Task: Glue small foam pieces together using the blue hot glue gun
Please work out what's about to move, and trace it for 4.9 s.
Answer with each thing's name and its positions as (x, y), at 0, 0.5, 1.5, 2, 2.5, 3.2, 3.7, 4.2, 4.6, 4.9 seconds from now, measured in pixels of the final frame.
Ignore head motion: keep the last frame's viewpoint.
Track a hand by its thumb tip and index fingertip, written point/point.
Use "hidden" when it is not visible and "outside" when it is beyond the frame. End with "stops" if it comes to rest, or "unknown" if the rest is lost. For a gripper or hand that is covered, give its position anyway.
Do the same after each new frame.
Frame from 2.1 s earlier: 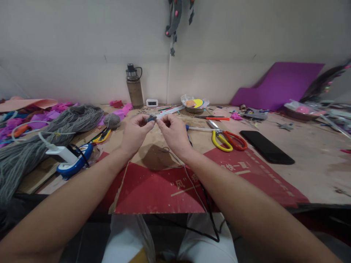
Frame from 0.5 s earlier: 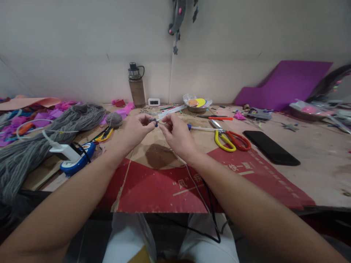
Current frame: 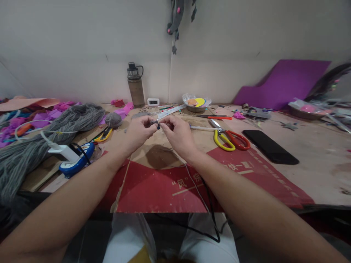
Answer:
blue hot glue gun: (190, 126) (190, 126) (190, 126) (190, 126) (180, 127) (171, 103) (164, 109) (174, 106) (181, 129) hidden
small blue and gray foam star on a string: (158, 125) (160, 128) (151, 120) (145, 115) (143, 114) (141, 114) (142, 115) (142, 115) (148, 117) (155, 121)
left hand: (157, 126)/(157, 128) (161, 127)/(161, 127) (152, 117)/(150, 119) (144, 113)/(143, 113) (140, 112)/(141, 113) (139, 113)/(140, 113) (141, 112)/(141, 114) (140, 112)/(140, 114) (147, 114)/(147, 118) (156, 118)/(155, 122)
right hand: (162, 124)/(160, 126) (164, 123)/(165, 128) (157, 131)/(153, 130) (158, 129)/(160, 138) (182, 135)/(184, 135) (164, 118)/(167, 111) (163, 124)/(162, 109) (169, 118)/(172, 110) (179, 127)/(186, 131) (164, 121)/(162, 122)

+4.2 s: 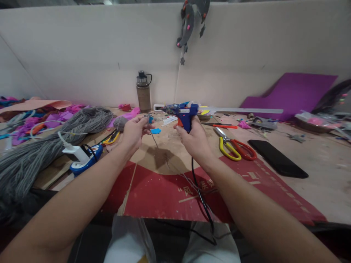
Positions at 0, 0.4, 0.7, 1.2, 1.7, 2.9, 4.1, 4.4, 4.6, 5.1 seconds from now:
blue hot glue gun: (184, 113) (188, 136) hidden hidden hidden hidden hidden hidden hidden hidden
small blue and gray foam star on a string: (151, 120) (157, 123) (164, 127) (168, 130) (169, 130) (159, 124) stops
left hand: (149, 117)/(150, 119) (156, 120)/(156, 124) (165, 124)/(163, 128) (168, 129)/(169, 131) (170, 130)/(169, 132) (158, 122)/(156, 123) stops
right hand: (177, 125)/(180, 117) (186, 133)/(192, 138) (172, 127)/(171, 128) (173, 129)/(172, 132) (173, 130)/(174, 132) (174, 127)/(172, 128) (182, 128)/(181, 123) (176, 126)/(180, 124) (178, 127)/(181, 124) (179, 119)/(175, 127)

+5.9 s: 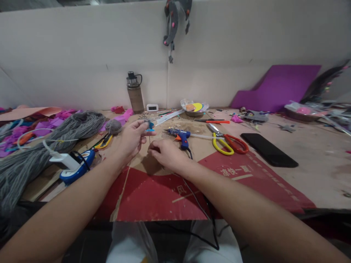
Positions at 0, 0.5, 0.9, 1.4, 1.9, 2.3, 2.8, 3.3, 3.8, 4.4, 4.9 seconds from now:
blue hot glue gun: (182, 136) (176, 134) (179, 135) (176, 116) (163, 120) (161, 122) stops
small blue and gray foam star on a string: (150, 125) (146, 124) stops
left hand: (149, 123)/(148, 124) (144, 122)/(143, 125) (142, 121)/(140, 124) (140, 122)/(139, 125) (143, 122)/(141, 126) stops
right hand: (150, 151)/(149, 155) (173, 131)/(180, 136) (180, 142)/(183, 144) (172, 129)/(173, 124) (160, 131)/(159, 122) (160, 134)/(159, 122) stops

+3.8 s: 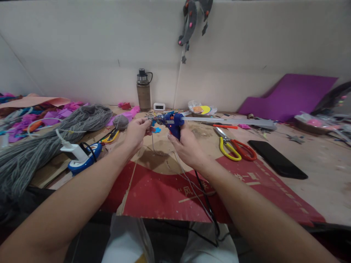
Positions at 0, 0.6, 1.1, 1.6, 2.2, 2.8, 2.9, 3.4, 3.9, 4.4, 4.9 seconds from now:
blue hot glue gun: (174, 121) (176, 120) (174, 121) (181, 119) (193, 138) (204, 139) stops
small blue and gray foam star on a string: (153, 123) (153, 122) (153, 122) (153, 122) (156, 121) (163, 124) (165, 125) (166, 126) (168, 128) (169, 130) (167, 128)
left hand: (153, 120)/(151, 123) (153, 120)/(151, 122) (153, 120)/(151, 122) (153, 120)/(150, 122) (154, 122)/(155, 122) (161, 124)/(161, 124) (162, 125)/(162, 125) (165, 126)/(164, 127) (168, 127)/(168, 125) (170, 128)/(166, 128) (166, 126)/(165, 127)
right hand: (170, 133)/(169, 121) (171, 132)/(170, 120) (170, 134)/(169, 122) (175, 130)/(175, 125) (195, 127)/(199, 129) (164, 126)/(170, 122) (167, 127)/(169, 124) (169, 124)/(171, 130) (171, 124)/(173, 130) (171, 125)/(171, 131) (169, 128)/(170, 133)

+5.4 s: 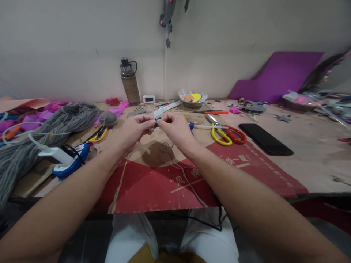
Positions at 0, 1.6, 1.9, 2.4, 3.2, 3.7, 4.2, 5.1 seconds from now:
small blue and gray foam star on a string: (157, 122) (137, 116) (129, 114) (138, 118) (147, 122) (149, 123) (156, 124) (160, 125)
left hand: (158, 121)/(156, 123) (134, 116)/(134, 119) (128, 112)/(123, 118) (135, 117)/(133, 121) (147, 119)/(143, 125) (148, 120)/(145, 126) (156, 123)/(153, 127) (159, 127)/(156, 129)
right hand: (159, 121)/(161, 126) (158, 124)/(161, 129) (160, 116)/(164, 121) (169, 123)/(166, 122) (162, 118)/(168, 113) (162, 117)/(160, 117) (154, 124)/(159, 126) (157, 124)/(163, 126)

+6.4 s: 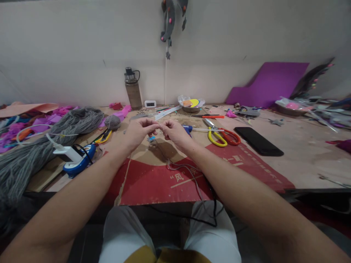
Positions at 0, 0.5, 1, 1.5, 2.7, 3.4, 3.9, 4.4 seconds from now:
left hand: (160, 126)/(159, 127) (162, 124)/(158, 128) (165, 112)/(162, 121) (163, 119)/(166, 118) (161, 117)/(160, 121) (163, 125)/(160, 128) (163, 128)/(160, 130) (162, 120)/(159, 126)
right hand: (157, 124)/(163, 128) (159, 124)/(164, 123) (160, 117)/(158, 118) (160, 117)/(157, 120) (164, 115)/(164, 115) (164, 121)/(166, 123) (162, 126)/(162, 128) (160, 123)/(160, 122)

